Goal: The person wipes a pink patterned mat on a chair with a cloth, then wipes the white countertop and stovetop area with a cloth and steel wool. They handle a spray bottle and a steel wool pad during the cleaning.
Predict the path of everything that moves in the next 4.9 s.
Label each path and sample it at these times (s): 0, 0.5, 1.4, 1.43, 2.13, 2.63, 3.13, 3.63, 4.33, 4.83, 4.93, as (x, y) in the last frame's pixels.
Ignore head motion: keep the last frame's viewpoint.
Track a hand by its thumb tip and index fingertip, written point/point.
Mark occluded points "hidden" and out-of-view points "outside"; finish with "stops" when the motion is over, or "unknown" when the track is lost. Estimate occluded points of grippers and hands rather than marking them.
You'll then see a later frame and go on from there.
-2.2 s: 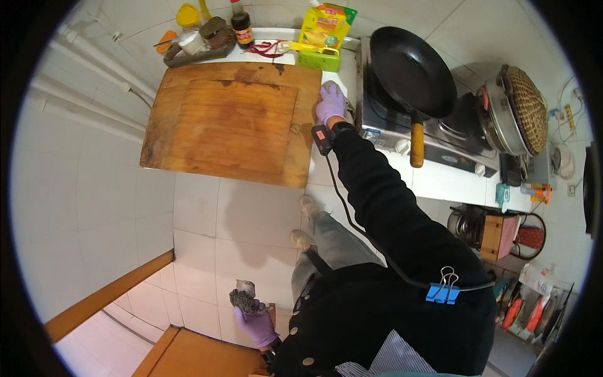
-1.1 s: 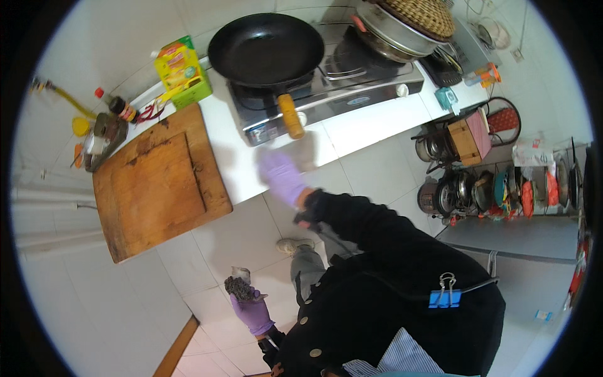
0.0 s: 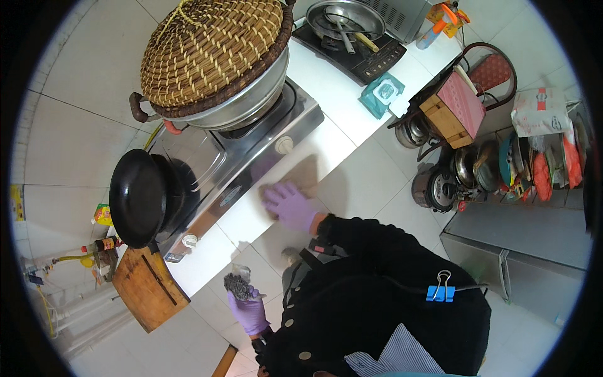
gray-brown cloth: (279, 196) (313, 124) (266, 157) (261, 155) (271, 184) (291, 171) (298, 156) (290, 155) (292, 175) (263, 181) (259, 174)
steel wool pad with crumpled wipe: (237, 283) (233, 269) (232, 264) (232, 265) (230, 273) (234, 269) (235, 269) (236, 265) (233, 271) (235, 285) (237, 289)
left hand: (225, 291)/(233, 278) (220, 275)/(227, 262) (221, 272)/(227, 259) (221, 273)/(227, 260) (221, 281)/(227, 270) (224, 276)/(230, 266) (225, 275)/(234, 266) (225, 272)/(234, 262) (224, 280)/(229, 268) (227, 294)/(232, 283) (229, 298)/(233, 287)
right hand: (277, 207)/(268, 196) (324, 131)/(310, 112) (277, 171)/(264, 153) (276, 172)/(264, 153) (277, 193)/(264, 176) (292, 178)/(287, 158) (306, 152)/(296, 136) (295, 165)/(286, 149) (294, 175)/(285, 162) (272, 185)/(259, 177) (265, 178)/(253, 170)

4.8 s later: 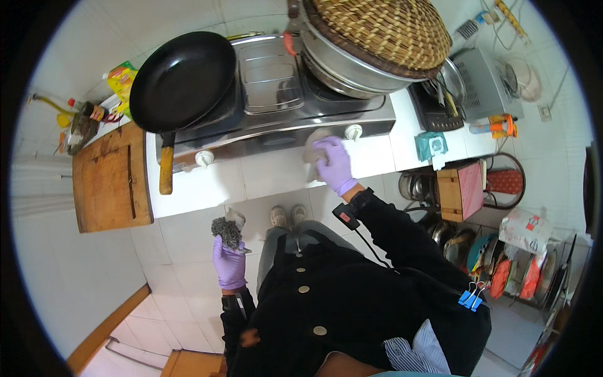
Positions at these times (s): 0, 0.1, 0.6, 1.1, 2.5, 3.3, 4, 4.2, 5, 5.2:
gray-brown cloth: (316, 148) (319, 140) (266, 154) (230, 168) (206, 198) (384, 153) (395, 125) (400, 154) (392, 145) (392, 145)
steel wool pad with crumpled wipe: (228, 230) (226, 235) (220, 257) (207, 258) (204, 260) (275, 216) (314, 222) (310, 218) (310, 199) (323, 201)
left hand: (215, 235)/(225, 226) (213, 241)/(222, 230) (210, 266)/(216, 255) (198, 268)/(202, 255) (193, 267)/(202, 256) (261, 220)/(271, 212) (303, 221)/(311, 215) (300, 216)/(306, 210) (301, 198)/(306, 193) (313, 199)/(319, 192)
right hand: (321, 156)/(315, 143) (321, 147)/(317, 133) (271, 163)/(262, 157) (240, 169)/(226, 162) (219, 212)/(201, 205) (369, 155)/(369, 140) (387, 130)/(388, 116) (389, 159)/(394, 143) (413, 153)/(418, 142) (447, 168)/(452, 167)

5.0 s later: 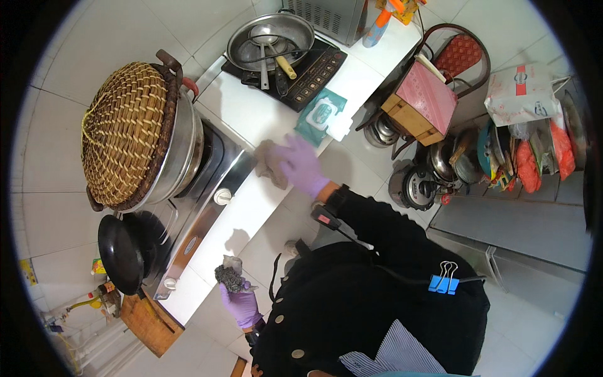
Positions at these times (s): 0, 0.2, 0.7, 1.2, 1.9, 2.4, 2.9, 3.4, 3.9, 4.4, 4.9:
gray-brown cloth: (271, 162) (271, 162) (271, 162) (271, 162) (271, 162) (271, 162) (271, 162) (271, 162) (288, 147) (371, 63) (377, 70)
steel wool pad with crumpled wipe: (229, 275) (234, 274) (242, 269) (239, 265) (233, 227) (243, 196) (260, 195) (241, 221) (233, 259) (264, 215) (280, 169)
teal wet-wipes pack: (320, 116) (320, 116) (320, 114) (313, 119) (301, 191) (273, 221) (272, 232) (247, 262) (242, 288) (278, 245) (297, 201)
left hand: (217, 283)/(225, 271) (221, 281)/(229, 268) (229, 276)/(236, 262) (227, 271)/(236, 257) (222, 233)/(230, 222) (237, 204)/(243, 198) (262, 205)/(245, 186) (233, 236)/(228, 218) (217, 264)/(226, 251) (247, 221)/(261, 202) (265, 173)/(272, 156)
right hand: (291, 156)/(286, 142) (353, 125)/(359, 117) (311, 127)/(314, 118) (319, 119)/(340, 101) (310, 194)/(304, 175) (287, 226)/(284, 210) (289, 241)/(280, 220) (305, 169)/(301, 155) (291, 162)/(279, 144) (368, 70)/(363, 58) (380, 77)/(370, 69)

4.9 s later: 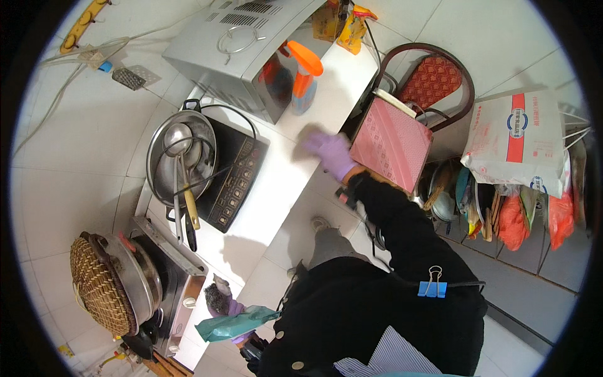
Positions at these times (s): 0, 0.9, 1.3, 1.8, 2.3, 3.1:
gray-brown cloth: (314, 143) (336, 98) (341, 58) (328, 126) (319, 129) (258, 228)
steel wool pad with crumpled wipe: (218, 297) (225, 289) (237, 278) (236, 270) (231, 274) (215, 323)
teal wet-wipes pack: (234, 324) (236, 315) (246, 305) (241, 299) (232, 305) (228, 346)
left hand: (206, 305)/(210, 286) (220, 293)/(226, 278) (226, 272)/(234, 258) (223, 253)/(234, 242) (224, 260)/(237, 250) (207, 330)/(209, 317)
right hand: (318, 153)/(304, 145) (338, 110)/(327, 96) (346, 70)/(341, 56) (329, 141)/(321, 125) (316, 149)/(310, 139) (263, 238)/(255, 236)

